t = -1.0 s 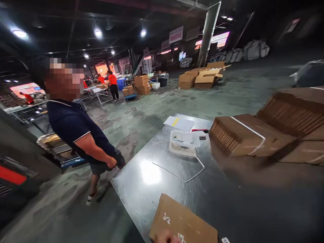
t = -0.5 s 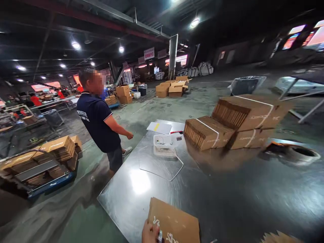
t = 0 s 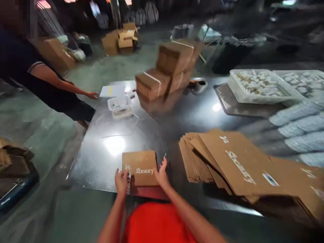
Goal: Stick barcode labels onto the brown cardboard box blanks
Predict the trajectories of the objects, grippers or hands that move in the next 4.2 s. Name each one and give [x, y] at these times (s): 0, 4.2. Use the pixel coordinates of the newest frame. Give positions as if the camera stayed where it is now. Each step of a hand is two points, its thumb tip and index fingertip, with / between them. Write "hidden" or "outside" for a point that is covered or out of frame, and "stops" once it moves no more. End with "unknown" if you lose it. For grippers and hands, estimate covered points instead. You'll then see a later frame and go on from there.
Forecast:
strip of barcode labels: [129, 182] [150, 190]
left hand: [131, 171]/[128, 179] [150, 179]/[150, 180]
right hand: [156, 169]/[163, 160] [150, 180]/[151, 179]

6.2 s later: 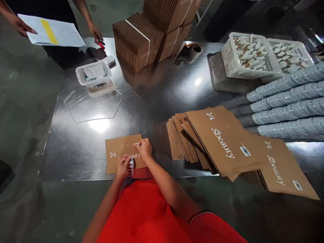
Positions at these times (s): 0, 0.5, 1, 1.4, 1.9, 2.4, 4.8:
brown cardboard box blank: [125, 153] [129, 154] [130, 154] [233, 134] [221, 136] stops
strip of barcode labels: [131, 168] [127, 168] [120, 173] [132, 177] [146, 190] [139, 186] [124, 171]
small white barcode label: [137, 144] [138, 145] [140, 144] [298, 157] [267, 158] stops
small white barcode label: hidden hidden hidden hidden [154, 186] [138, 181] [137, 147]
left hand: [130, 157]/[130, 163] [123, 156]/[124, 161] [113, 161]/[117, 162] [128, 166]/[128, 164] [143, 174]/[145, 178] [136, 176]/[136, 177] [121, 156]/[120, 163]
right hand: [137, 145]/[140, 145] [145, 147]/[145, 145] [143, 153]/[143, 148] [273, 162]/[294, 158] [151, 185]/[148, 174] [139, 177]/[139, 172] [143, 147]/[144, 147]

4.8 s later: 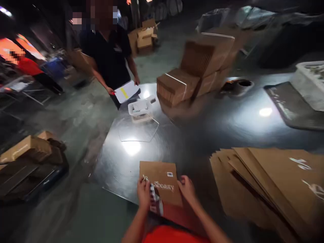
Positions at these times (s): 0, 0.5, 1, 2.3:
brown cardboard box blank: [160, 184] [164, 185] outside outside
strip of barcode labels: [154, 198] [140, 197] hidden [137, 202]
small white barcode label: [170, 174] [178, 175] outside outside
left hand: [153, 179]/[151, 187] [137, 180]/[143, 181] unknown
right hand: [177, 179]/[177, 178] [187, 189]/[185, 174] outside [164, 202]/[162, 194]

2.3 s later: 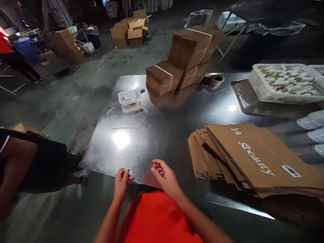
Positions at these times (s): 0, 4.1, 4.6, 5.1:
stack of brown cardboard box blanks: [243, 162] [183, 158] [195, 151] [181, 167]
left hand: [128, 170]/[127, 176] [157, 146]/[155, 146] [159, 141]/[157, 132] unknown
right hand: [152, 168]/[151, 164] [216, 141]/[199, 150] [232, 137]/[211, 144] [217, 167]/[207, 162]

